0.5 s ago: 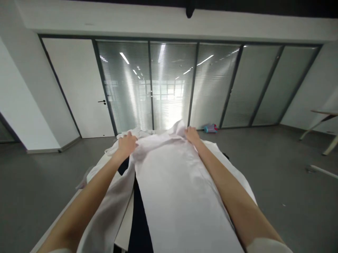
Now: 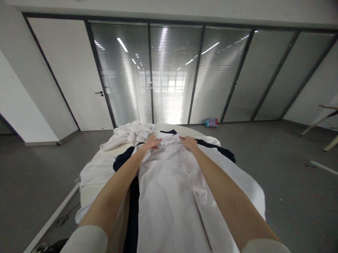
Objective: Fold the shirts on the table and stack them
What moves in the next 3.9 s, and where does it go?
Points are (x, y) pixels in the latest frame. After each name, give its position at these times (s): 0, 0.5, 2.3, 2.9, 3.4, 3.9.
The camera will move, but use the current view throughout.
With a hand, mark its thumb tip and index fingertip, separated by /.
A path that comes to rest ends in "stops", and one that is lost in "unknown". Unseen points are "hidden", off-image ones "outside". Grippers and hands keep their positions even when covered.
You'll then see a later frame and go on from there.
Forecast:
white shirt with gray buttons: (172, 193) (171, 179) (181, 196) stops
left hand: (163, 140)/(159, 141) (161, 133)/(159, 131) (81, 178)/(89, 175) (67, 187)/(72, 181) (103, 159)/(105, 159) (132, 154)/(128, 154)
right hand: (180, 137)/(183, 141) (179, 132)/(180, 130) (242, 187)/(238, 183) (244, 194)/(233, 186) (248, 196)/(239, 190) (258, 166)/(261, 165)

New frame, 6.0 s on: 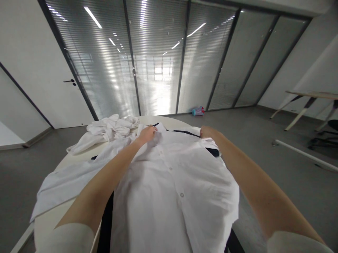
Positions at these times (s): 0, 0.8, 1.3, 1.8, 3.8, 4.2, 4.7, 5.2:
white shirt with gray buttons: (166, 186) (167, 187) (167, 195) (160, 194) (154, 214) (153, 219) stops
left hand: (154, 132)/(156, 131) (167, 139)/(167, 134) (161, 246)/(176, 213) (122, 173)/(123, 158) outside (135, 245)/(146, 204) (110, 140)/(113, 133) (116, 122)/(116, 123)
right hand: (202, 136)/(199, 135) (197, 125)/(199, 122) (200, 147)/(197, 146) (176, 165)/(175, 153) (225, 187)/(220, 179) (168, 176)/(164, 162) stops

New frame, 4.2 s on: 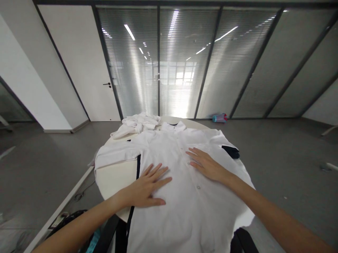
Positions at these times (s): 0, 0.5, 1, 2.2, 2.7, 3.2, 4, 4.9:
white long-sleeved shirt: (143, 122) (143, 123) (146, 122) (156, 140) (148, 115) (162, 136) (155, 142) (154, 94)
left hand: (164, 203)/(172, 179) (144, 130)/(146, 126) (147, 117)/(148, 118) (143, 122)/(139, 120) (74, 94)/(81, 97) (92, 144)/(90, 143) (101, 159)/(101, 165) (112, 105)/(73, 75)
right hand: (190, 164)/(186, 154) (189, 166)/(186, 157) (189, 166)/(186, 157) (168, 137)/(170, 134) (201, 114)/(202, 115) (212, 129)/(212, 128) (195, 137)/(189, 129) (204, 87)/(221, 58)

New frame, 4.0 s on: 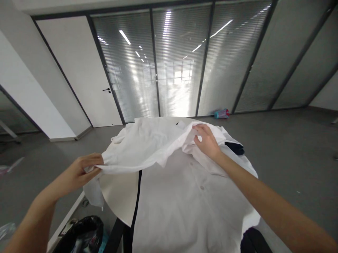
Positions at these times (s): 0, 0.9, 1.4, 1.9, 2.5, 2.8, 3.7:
white long-sleeved shirt: (156, 144) (142, 89) (176, 123) (176, 176) (177, 174) (176, 170) (196, 181)
left hand: (101, 166)/(102, 171) (107, 111)/(64, 84) outside unknown
right hand: (195, 136)/(189, 128) (199, 85)/(213, 54) unknown

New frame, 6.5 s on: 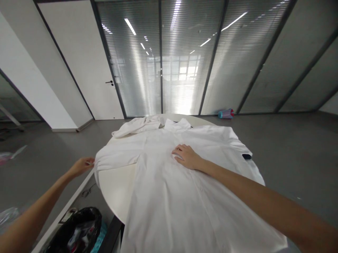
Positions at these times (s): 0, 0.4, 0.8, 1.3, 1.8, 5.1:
white long-sleeved shirt: (180, 183) (180, 183) (183, 186) (185, 191) (186, 189) (180, 201)
off-white shirt: (137, 126) (137, 126) (137, 126) (137, 126) (137, 126) (167, 138)
right hand: (175, 158)/(172, 155) (179, 158)/(176, 155) (255, 179)/(268, 191) (300, 224)/(282, 217) outside/(313, 242) unknown

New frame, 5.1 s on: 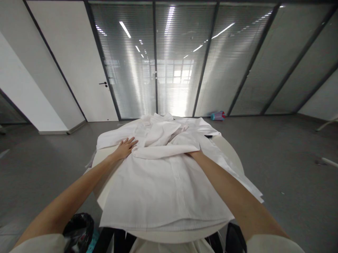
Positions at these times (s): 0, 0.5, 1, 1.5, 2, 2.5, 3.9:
off-white shirt: (161, 138) (166, 141) (170, 152) (171, 161) (166, 141) (171, 163) (160, 157)
left hand: (136, 148)/(137, 144) (141, 158)/(141, 159) (124, 179)/(126, 174) (143, 148)/(142, 142) (109, 133)/(106, 132) (113, 176)/(123, 163) (113, 163)/(112, 165)

